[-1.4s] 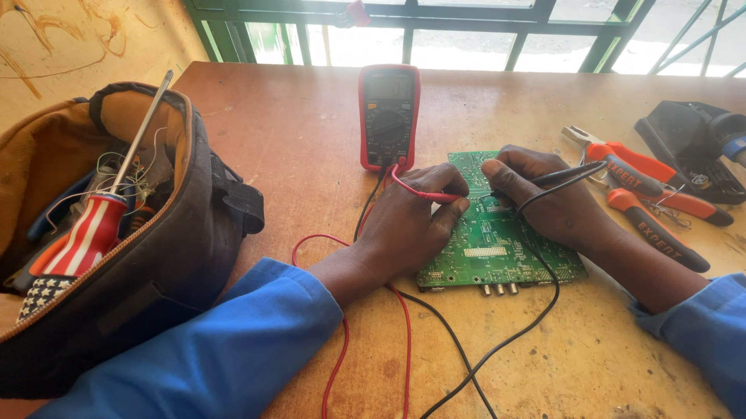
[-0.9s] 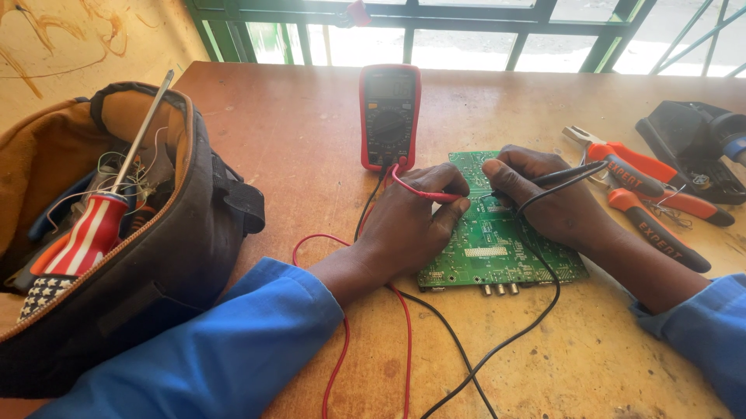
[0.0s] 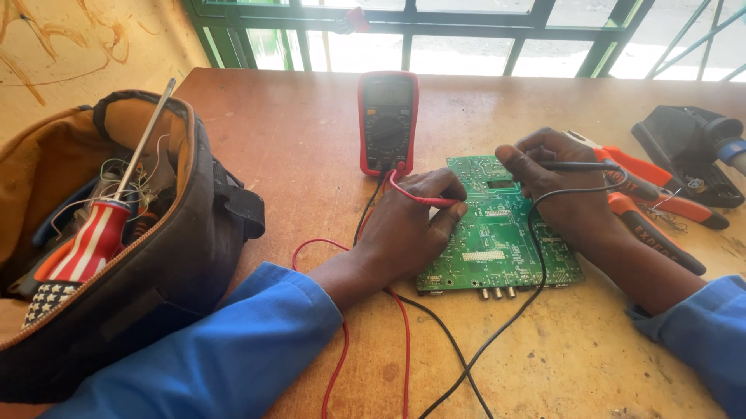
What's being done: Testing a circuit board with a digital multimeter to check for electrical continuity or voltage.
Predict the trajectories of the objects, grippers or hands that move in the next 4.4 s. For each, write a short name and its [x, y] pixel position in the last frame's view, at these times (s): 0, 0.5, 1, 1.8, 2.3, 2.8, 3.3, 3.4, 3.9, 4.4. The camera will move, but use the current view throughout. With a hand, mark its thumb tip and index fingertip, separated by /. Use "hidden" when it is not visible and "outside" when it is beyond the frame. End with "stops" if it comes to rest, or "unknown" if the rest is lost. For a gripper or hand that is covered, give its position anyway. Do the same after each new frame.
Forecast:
black multimeter probe: [562, 166] [542, 165] [541, 166] [525, 168] stops
right hand: [500, 146]/[513, 161] [516, 167]/[502, 155] [515, 168]/[504, 162] [498, 172]/[491, 163] stops

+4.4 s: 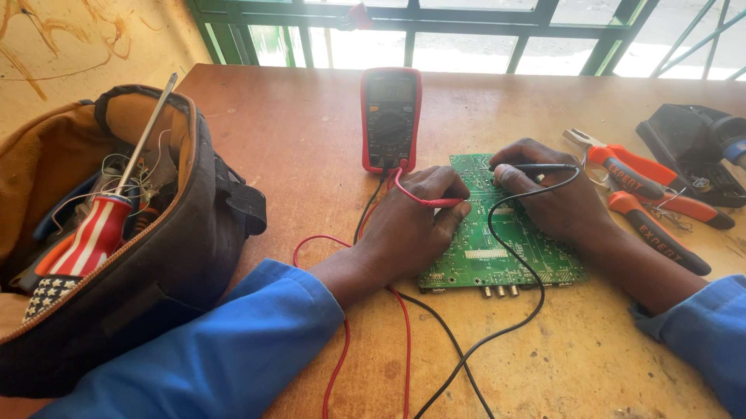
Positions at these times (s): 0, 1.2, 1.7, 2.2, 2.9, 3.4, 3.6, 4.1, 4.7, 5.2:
black multimeter probe: [529, 168] [578, 147] [583, 144] [579, 145] [579, 146] [583, 143] [585, 142] [584, 140] [587, 143] [570, 150]
right hand: [499, 168]/[491, 162] [545, 146]/[532, 149] [548, 143]/[535, 156] [544, 144]/[532, 158] [545, 146]/[535, 164] [546, 148]/[537, 170] [548, 150]/[538, 170] [548, 148]/[540, 172] [547, 137]/[545, 152] [531, 136]/[538, 151]

